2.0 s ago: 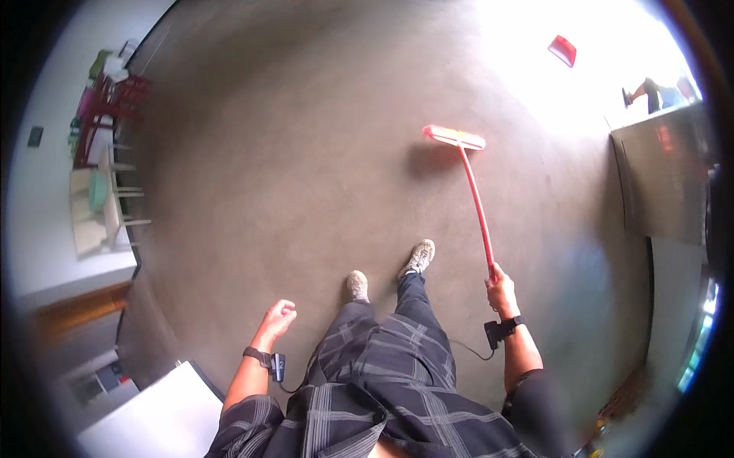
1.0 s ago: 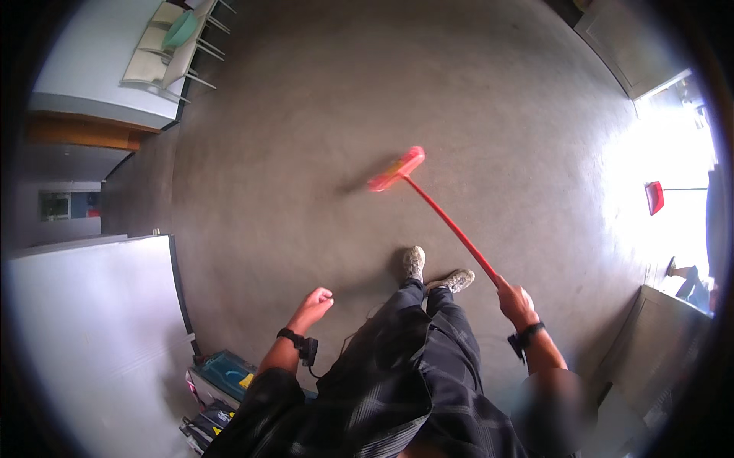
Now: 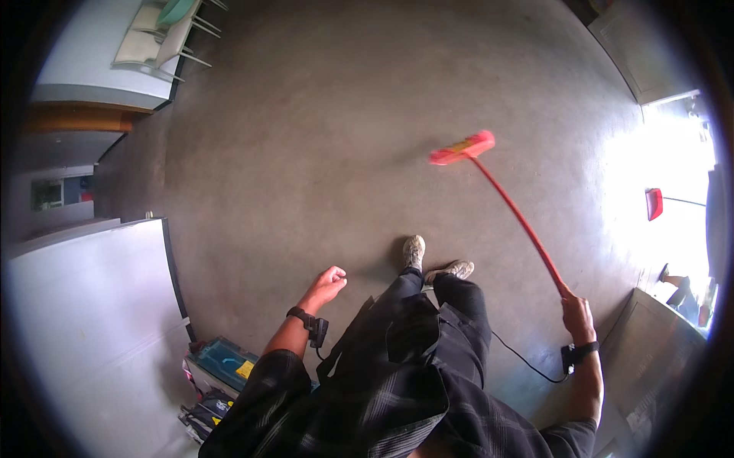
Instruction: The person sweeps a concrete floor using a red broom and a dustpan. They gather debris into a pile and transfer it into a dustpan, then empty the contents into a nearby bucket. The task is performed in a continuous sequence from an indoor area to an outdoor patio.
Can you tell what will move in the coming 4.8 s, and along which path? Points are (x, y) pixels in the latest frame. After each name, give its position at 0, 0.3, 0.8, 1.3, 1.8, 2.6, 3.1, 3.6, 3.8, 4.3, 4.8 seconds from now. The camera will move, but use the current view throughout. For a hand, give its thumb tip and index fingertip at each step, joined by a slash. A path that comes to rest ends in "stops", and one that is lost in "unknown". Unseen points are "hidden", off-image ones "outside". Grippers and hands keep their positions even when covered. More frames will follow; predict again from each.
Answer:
red broom: (512, 205) (418, 219) (558, 230) (531, 228) (590, 216) (463, 85) (561, 150) (496, 61) (472, 41) (584, 150) (548, 60)
left hand: (345, 281)/(343, 275) (337, 287)/(334, 281) (421, 281)/(417, 275) (417, 285)/(412, 279) (435, 269)/(430, 263) (418, 185)/(412, 180) (429, 164)/(423, 162) (415, 168)/(411, 166) (393, 205)/(389, 203) (454, 153)/(447, 151) (472, 109)/(465, 109)
right hand: (565, 303)/(563, 283) (491, 274)/(482, 260) (611, 292)/(608, 281) (594, 275)/(584, 266) (642, 273)/(638, 265) (527, 138)/(517, 127) (627, 221)/(621, 213) (562, 124)/(555, 117) (520, 80)/(514, 78) (628, 224)/(624, 213) (589, 122)/(584, 117)

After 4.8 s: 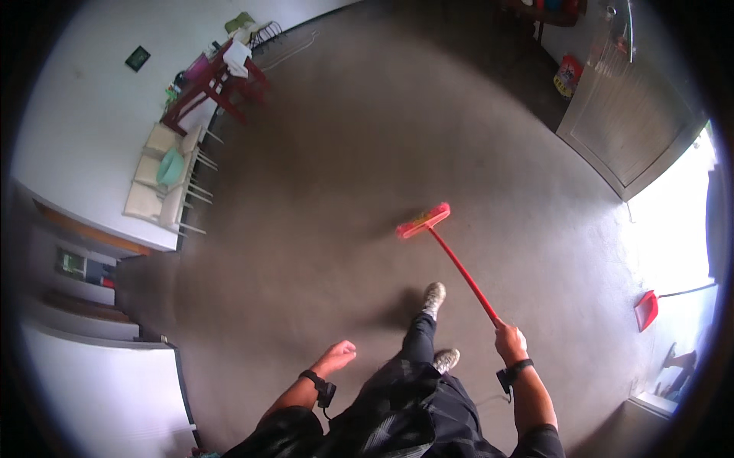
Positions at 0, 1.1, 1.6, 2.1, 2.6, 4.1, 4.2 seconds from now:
red broom: (458, 262) (516, 219) (523, 361) (489, 388) (390, 392) (494, 362) (491, 361)
left hand: (355, 354)/(354, 349) (362, 287)/(361, 284) (368, 305)/(368, 300) (375, 289)/(377, 284) (399, 271)/(404, 268) (378, 247)/(382, 243) (378, 247)/(381, 243)
right hand: (500, 332)/(497, 323) (547, 277)/(543, 267) (511, 440)/(515, 431) (419, 447)/(431, 444) (300, 404)/(313, 407) (417, 396)/(431, 394) (411, 396)/(427, 395)

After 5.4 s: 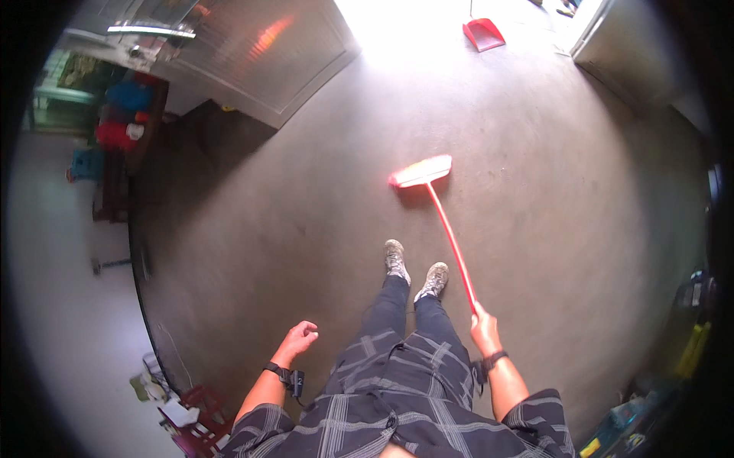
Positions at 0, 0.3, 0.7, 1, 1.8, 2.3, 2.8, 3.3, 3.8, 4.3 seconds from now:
red broom: (448, 230) (480, 206) (485, 263) (506, 193) (557, 253) (572, 275) (608, 236) (644, 314) (639, 239) (637, 180)
left hand: (317, 332)/(316, 327) (312, 283)/(311, 277) (315, 264)/(315, 260) (316, 258)/(316, 252) (406, 259)/(402, 251) (454, 244)/(449, 236) (520, 222)/(514, 215) (539, 240)/(533, 233) (542, 241)/(534, 236) (522, 197)/(517, 193)
right hand: (475, 314)/(477, 299) (485, 311)/(491, 294) (480, 354)/(487, 339) (512, 282)/(516, 267) (566, 337)/(569, 324) (569, 364)/(575, 353) (608, 319)/(611, 309) (629, 348)/(628, 345) (630, 295)/(631, 286) (640, 251)/(638, 241)

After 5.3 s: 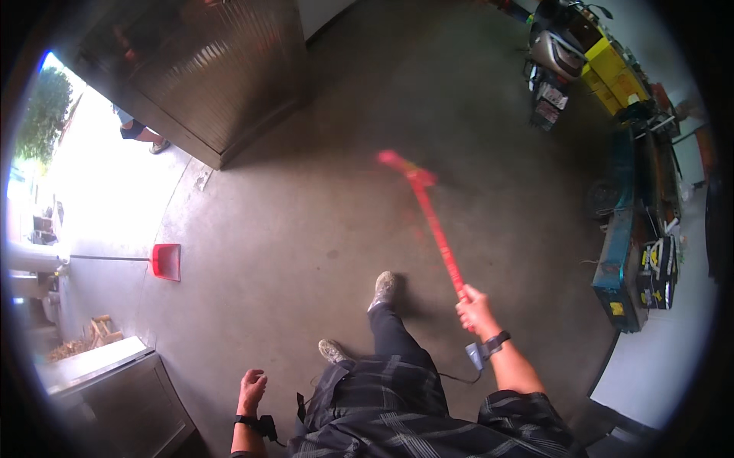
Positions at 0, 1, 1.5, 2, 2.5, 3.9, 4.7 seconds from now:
red broom: (435, 224) (407, 103) (413, 95) (486, 55) (500, 39) (494, 31) outside
left hand: (266, 378)/(263, 372) (292, 242)/(290, 240) (299, 174)/(295, 176) (346, 90)/(342, 93) (361, 42)/(357, 45) (458, 38)/(451, 42) (493, 104)/(488, 111)
right hand: (460, 306)/(461, 285) (447, 156)/(442, 151) (465, 146)/(457, 138) (503, 87)/(501, 84) (508, 58)/(507, 58) (531, 47)/(522, 46) (446, 6)/(441, 5)

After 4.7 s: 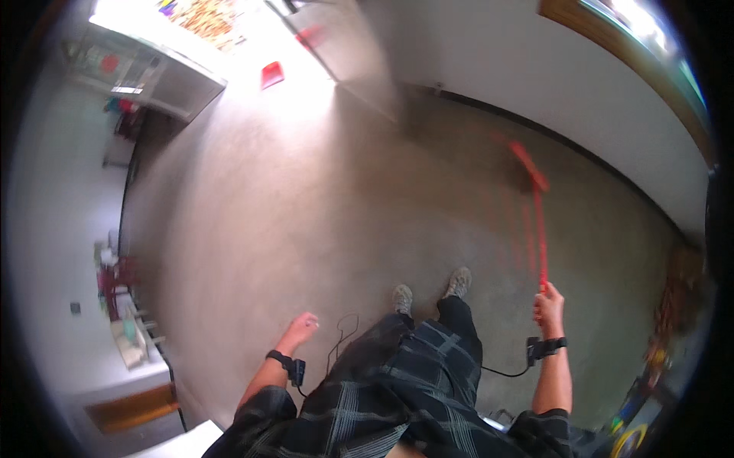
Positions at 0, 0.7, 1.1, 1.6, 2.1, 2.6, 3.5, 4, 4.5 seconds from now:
red broom: (541, 223) (359, 183) (357, 198) (267, 168) (313, 125) (244, 129) (232, 123) (227, 114) (200, 113)
left hand: (317, 327)/(316, 322) (318, 347)/(317, 345) (283, 332)/(284, 331) (268, 309)/(269, 310) (265, 255)/(267, 258) (229, 234)/(232, 237) (213, 207)/(214, 211) (210, 187)/(213, 192) (194, 188)/(195, 190)
right hand: (538, 295)/(539, 287) (417, 227)/(409, 217) (434, 221)/(418, 210) (314, 168)/(306, 166) (363, 108)/(351, 110) (278, 115)/(271, 117) (259, 103)/(255, 105) (246, 91)/(245, 95) (211, 93)/(213, 95)

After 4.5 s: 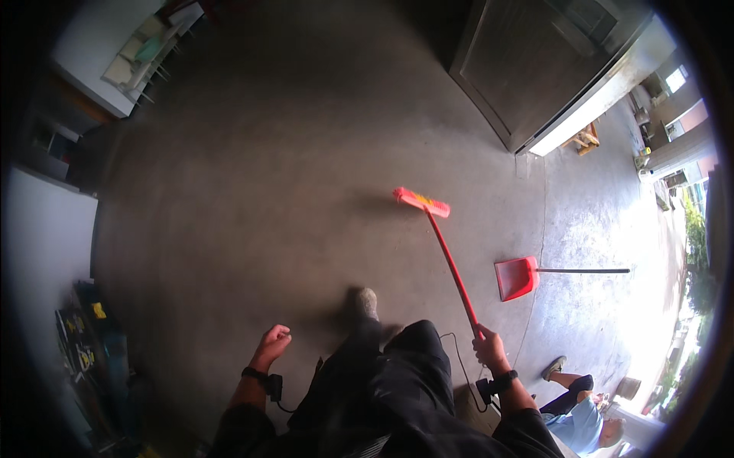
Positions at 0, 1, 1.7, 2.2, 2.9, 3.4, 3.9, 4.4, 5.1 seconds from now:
red broom: (450, 259) (455, 242) (434, 241) (388, 201) (420, 259) (405, 261) (342, 223) (218, 189) (351, 227)
left hand: (289, 339)/(287, 333) (318, 294)/(315, 289) (305, 303)/(302, 299) (288, 319)/(285, 315) (298, 339)/(295, 336) (299, 367)/(296, 363) (289, 353)/(286, 349) (237, 351)/(237, 351) (241, 312)/(242, 312)
right hand: (475, 339)/(475, 324) (499, 322)/(494, 304) (480, 318)/(475, 300) (440, 265)/(433, 252) (499, 320)/(485, 304) (491, 297)/(480, 288) (425, 269)/(418, 259) (256, 197)/(254, 193) (426, 275)/(416, 259)

